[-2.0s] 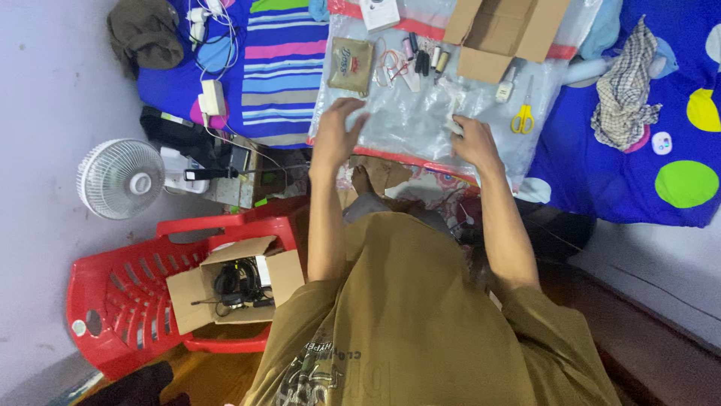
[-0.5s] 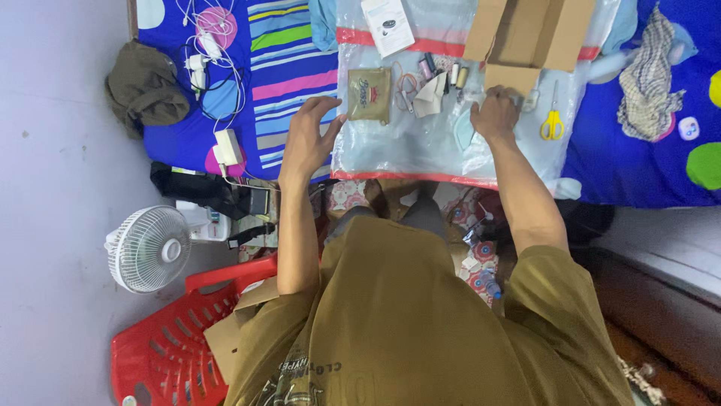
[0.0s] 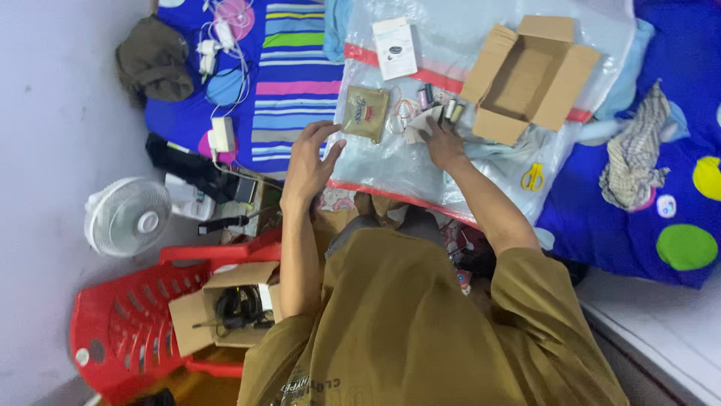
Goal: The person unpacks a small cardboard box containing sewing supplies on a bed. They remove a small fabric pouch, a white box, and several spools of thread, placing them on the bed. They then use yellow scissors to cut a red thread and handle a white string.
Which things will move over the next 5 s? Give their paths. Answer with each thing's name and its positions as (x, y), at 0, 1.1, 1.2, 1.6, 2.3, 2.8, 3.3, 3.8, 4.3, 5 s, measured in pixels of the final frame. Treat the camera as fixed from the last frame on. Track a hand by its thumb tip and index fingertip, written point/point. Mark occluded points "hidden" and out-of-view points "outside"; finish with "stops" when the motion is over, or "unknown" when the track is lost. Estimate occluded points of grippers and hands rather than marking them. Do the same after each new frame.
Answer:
tangled white and pink string: (407, 114) (456, 66) (467, 51) (421, 122) (411, 155) (395, 141) (372, 120) (367, 130) (343, 134) (349, 142)
small off-white fabric piece: (420, 126) (405, 148) stops
left hand: (342, 143)/(337, 127) (343, 144)/(338, 131) (353, 141)/(349, 125) (421, 139)/(425, 129) (402, 186)/(405, 178) (392, 150)/(394, 141) (338, 131)/(332, 139) (371, 151)/(362, 142) (325, 156)/(323, 145) (328, 141)/(336, 154)
right hand: (430, 140)/(421, 131) (459, 58)/(461, 45) (468, 57)/(472, 35) (435, 146)/(441, 117) (430, 184)/(436, 176) (572, 179)/(567, 178) (690, 191)/(679, 186) (413, 190)/(429, 148) (533, 144)/(531, 151) (403, 171)/(419, 142)

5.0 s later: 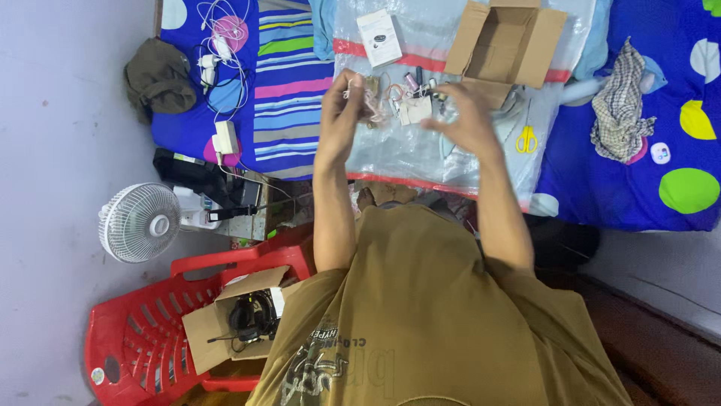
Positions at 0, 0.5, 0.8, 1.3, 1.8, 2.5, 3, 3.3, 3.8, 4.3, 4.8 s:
tangled white and pink string: (370, 104) (372, 110) (383, 109) (420, 110) (418, 67) (392, 117) (414, 119) (391, 91) (411, 79) (397, 91) (404, 92)
left hand: (358, 80)/(365, 95) (332, 67)/(334, 83) (349, 76)/(346, 95) (350, 118)/(342, 111) (366, 65)/(367, 65) (324, 112)/(301, 99) (412, 125)/(409, 115) (378, 97)/(376, 95) (337, 72)/(341, 76) (355, 62)/(364, 69) (366, 62)/(375, 70)
right hand: (425, 124)/(439, 91) (445, 105)/(444, 113) (554, 63)/(542, 71) (646, 54)/(642, 59) (444, 116)/(464, 71) (391, 123)/(394, 120) (453, 111)/(465, 112) (522, 97)/(532, 97) (569, 80)/(565, 83) (512, 83)/(532, 79) (449, 130)/(463, 81)

